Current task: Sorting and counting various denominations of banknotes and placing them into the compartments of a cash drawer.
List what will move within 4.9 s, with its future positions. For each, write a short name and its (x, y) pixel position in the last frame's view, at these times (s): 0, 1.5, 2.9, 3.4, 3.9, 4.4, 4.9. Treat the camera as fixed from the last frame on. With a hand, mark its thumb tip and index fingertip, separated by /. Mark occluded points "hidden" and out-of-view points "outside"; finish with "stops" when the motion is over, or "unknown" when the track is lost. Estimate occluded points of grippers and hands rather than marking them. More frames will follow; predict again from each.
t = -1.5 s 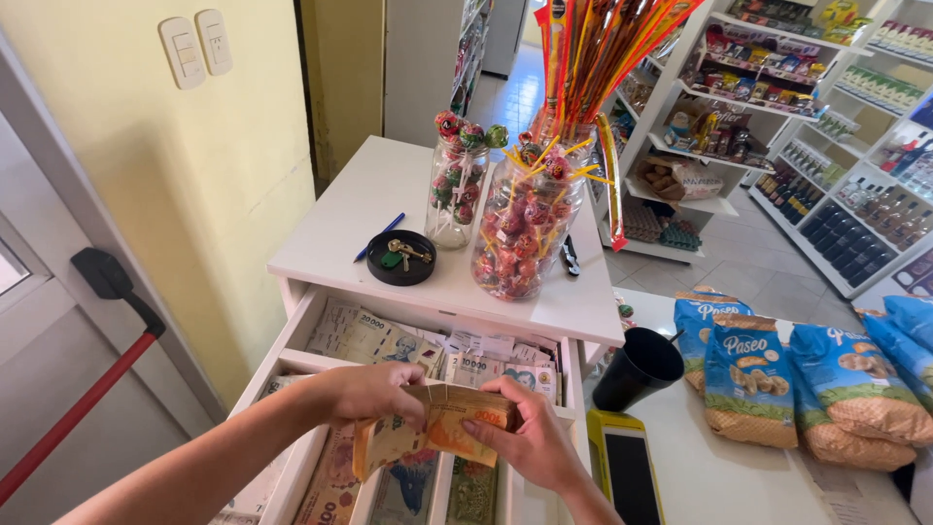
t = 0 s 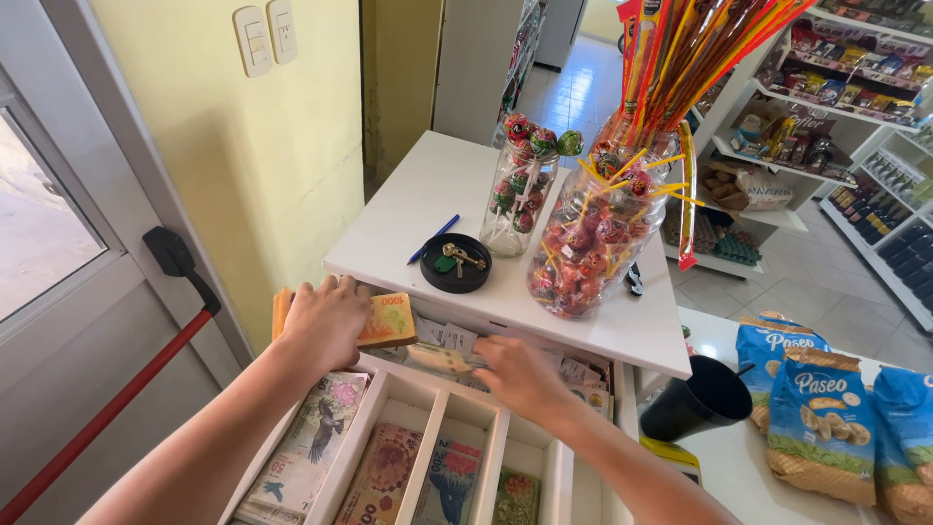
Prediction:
stack of orange banknotes: (357, 319) (435, 353) (470, 379) stops
stack of blue-grey banknotes: (440, 357) (537, 385) (536, 422) (556, 424) (559, 429) (543, 417) (533, 456)
left hand: (346, 351)/(356, 304) (457, 393)/(459, 375) (496, 423)/(499, 403) (524, 434)/(540, 395) (530, 429)/(549, 402) (535, 436)/(543, 399) (500, 446)/(546, 415)
right hand: (478, 371)/(477, 358) (557, 407)/(564, 384) (564, 446)/(573, 421) (580, 445)/(621, 393) (575, 443)/(578, 420) (569, 453)/(586, 389) (544, 488)/(536, 471)

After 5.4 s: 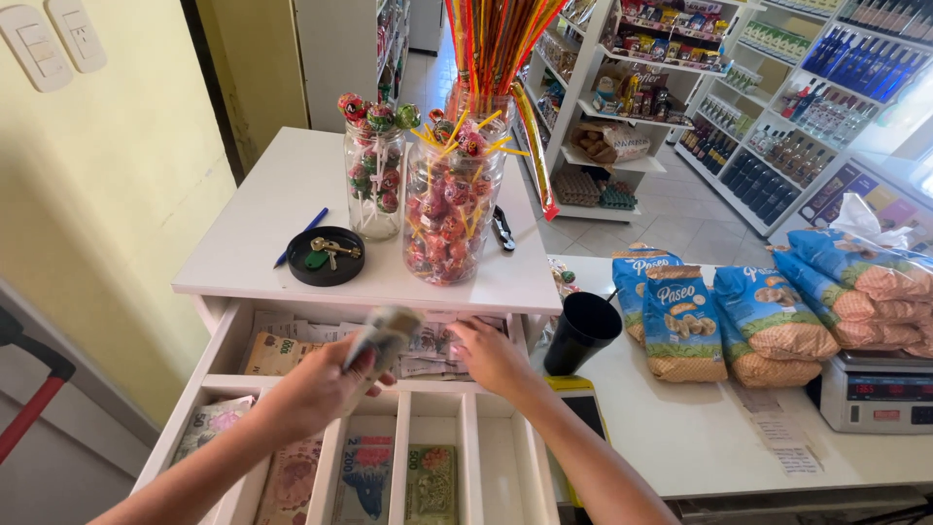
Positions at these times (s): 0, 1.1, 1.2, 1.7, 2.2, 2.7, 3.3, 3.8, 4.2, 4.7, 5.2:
stack of blue-grey banknotes: (376, 350) (357, 335) (359, 338) (409, 430) (327, 309) (332, 313) (353, 320) (325, 317) (318, 312) (311, 309) (342, 333)
10,000-peso banknote: (432, 344) (398, 353) (397, 354) hidden hidden hidden hidden hidden hidden hidden hidden
10,000-peso banknote: hidden hidden hidden hidden (410, 346) (442, 352) (384, 371) (346, 360) (336, 362) (329, 355) hidden
10,000-peso banknote: hidden hidden hidden hidden hidden hidden hidden hidden (423, 356) (432, 310) (366, 332)
left hand: (372, 365)/(393, 362) (377, 377)/(379, 363) (367, 369)/(375, 350) (432, 462)/(428, 458) (356, 346)/(360, 343) (358, 346)/(362, 350) (379, 349)/(390, 335) (339, 320)/(370, 332) (333, 304)/(369, 332) (329, 301)/(357, 315) (352, 334)/(375, 345)
right hand: (457, 347)/(443, 326) (406, 382)/(409, 354) (414, 384)/(408, 365) (471, 506)/(454, 343) (433, 370)/(428, 337) (474, 337)/(456, 331) (383, 352)/(379, 363) (411, 352)/(432, 374) (449, 375)/(448, 347) (452, 314)/(455, 315) (356, 370)/(366, 327)

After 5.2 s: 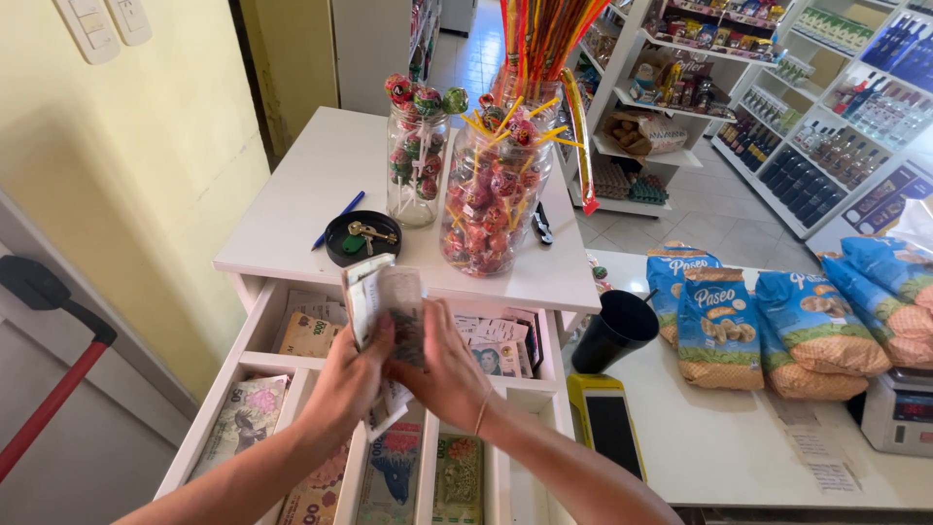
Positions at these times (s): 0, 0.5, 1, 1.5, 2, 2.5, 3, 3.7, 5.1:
stack of blue-grey banknotes: (379, 321) (357, 301) (343, 295) (356, 307) (386, 316) (348, 304) (337, 289) (359, 293) (399, 352)
10,000-peso banknote: (402, 321) (373, 311) (358, 303) hidden hidden hidden hidden hidden hidden
few 10,000-peso banknotes: (493, 357) (457, 354) (471, 339) (432, 317) (379, 388) (365, 353) (409, 323) (453, 320) (373, 417)
left hand: (390, 323)/(410, 335) (370, 282)/(380, 278) (354, 274)/(381, 273) (366, 289)/(394, 293) (410, 334)/(418, 314) (395, 323)/(383, 289) (387, 315)/(375, 284) (409, 318)/(404, 293) (400, 312)/(401, 354)
right hand: (391, 359)/(402, 316) (485, 375)/(480, 345) (488, 346)/(487, 333) (439, 316)/(443, 289) (406, 350)/(430, 305) (401, 368)/(400, 350) (455, 328)/(463, 309) (480, 316)/(486, 299) (413, 405)/(400, 395)

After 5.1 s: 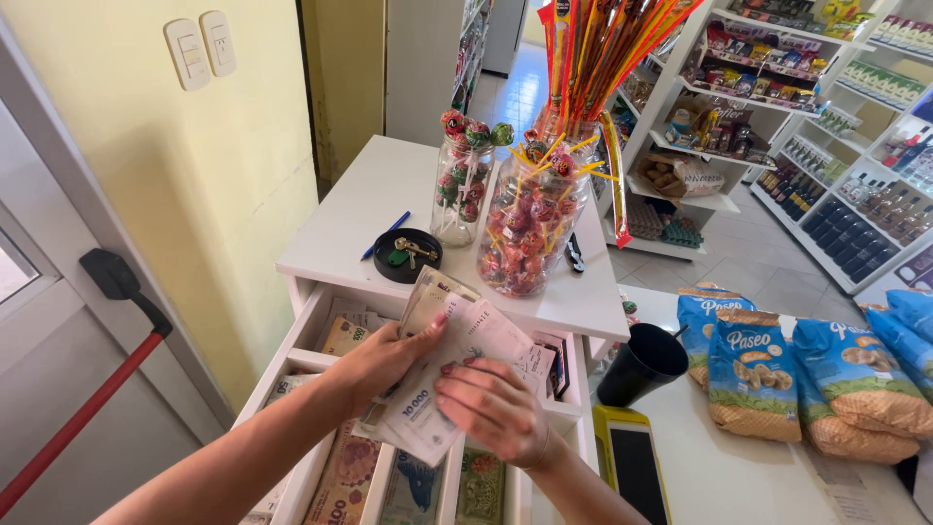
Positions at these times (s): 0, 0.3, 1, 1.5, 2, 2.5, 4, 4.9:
stack of blue-grey banknotes: (442, 357) (422, 299) (437, 311) (400, 279) (442, 321) (413, 311) (409, 301) (442, 332)
few 10,000-peso banknotes: (445, 382) (488, 347) (498, 361) (517, 348) (467, 388) (492, 361) (466, 391) hidden
left hand: (444, 321)/(441, 361) (452, 332)/(436, 295) (460, 344)/(449, 332) (431, 323)/(422, 303) (456, 361)/(444, 342) (451, 338)/(440, 325) (443, 336)/(433, 323) (473, 362)/(451, 337)
right hand: (452, 406)/(441, 396) (499, 351)/(504, 328) (500, 349)/(501, 330) (522, 334)/(522, 317) (476, 365)/(470, 351) (501, 344)/(529, 308) (479, 353)/(496, 326) (469, 354)/(479, 343)

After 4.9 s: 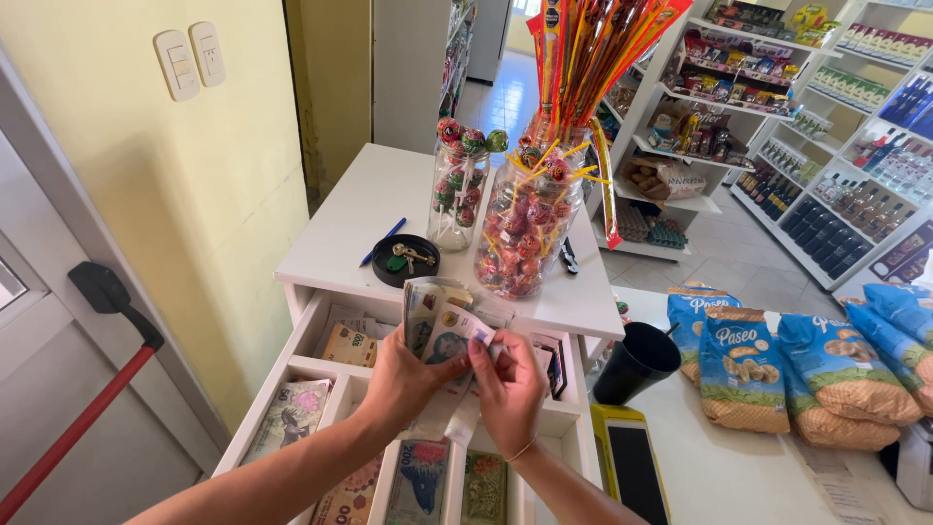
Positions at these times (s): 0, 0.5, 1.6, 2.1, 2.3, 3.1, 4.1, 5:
stack of blue-grey banknotes: (443, 332) (473, 335) (457, 342) (457, 339) (454, 332) (454, 337) (451, 329) (458, 330)
left hand: (476, 360)/(452, 338) (473, 353)/(451, 320) (452, 342)/(455, 342) (462, 344)/(457, 339) (443, 322)/(438, 339) (452, 334)/(448, 325) (448, 331)/(437, 319) (468, 339)/(451, 314)
right hand: (471, 353)/(480, 342) (504, 337)/(529, 307) (483, 347)/(477, 333) (483, 347)/(475, 338) (492, 342)/(488, 326) (489, 343)/(485, 332) (492, 344)/(487, 329) (509, 329)/(508, 323)

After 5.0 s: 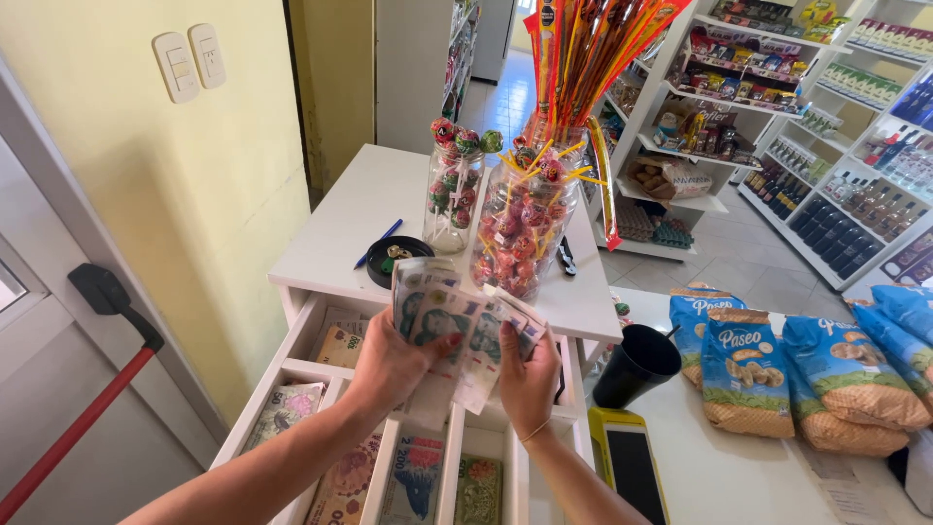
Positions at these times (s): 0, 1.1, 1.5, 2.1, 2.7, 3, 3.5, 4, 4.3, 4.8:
stack of blue-grey banknotes: (452, 332) (453, 339) (450, 340) (454, 346) (459, 347) (449, 356) (449, 358) (456, 365) (461, 356) (462, 381)
left hand: (460, 342)/(444, 316) (472, 358)/(446, 339) (429, 324)/(426, 319) (432, 327)/(433, 334) (439, 318)/(434, 341) (441, 325)/(445, 339) (438, 322)/(434, 339) (447, 338)/(442, 352) (422, 307)/(406, 341) (448, 352)/(446, 327)
right hand: (503, 332)/(503, 326) (479, 355)/(472, 362) (496, 339)/(498, 313) (492, 342)/(490, 316) (491, 339)/(487, 314) (481, 347)/(471, 327) (485, 345)/(474, 323) (486, 345)/(477, 324) (497, 338)/(492, 316) (484, 358)/(475, 337)

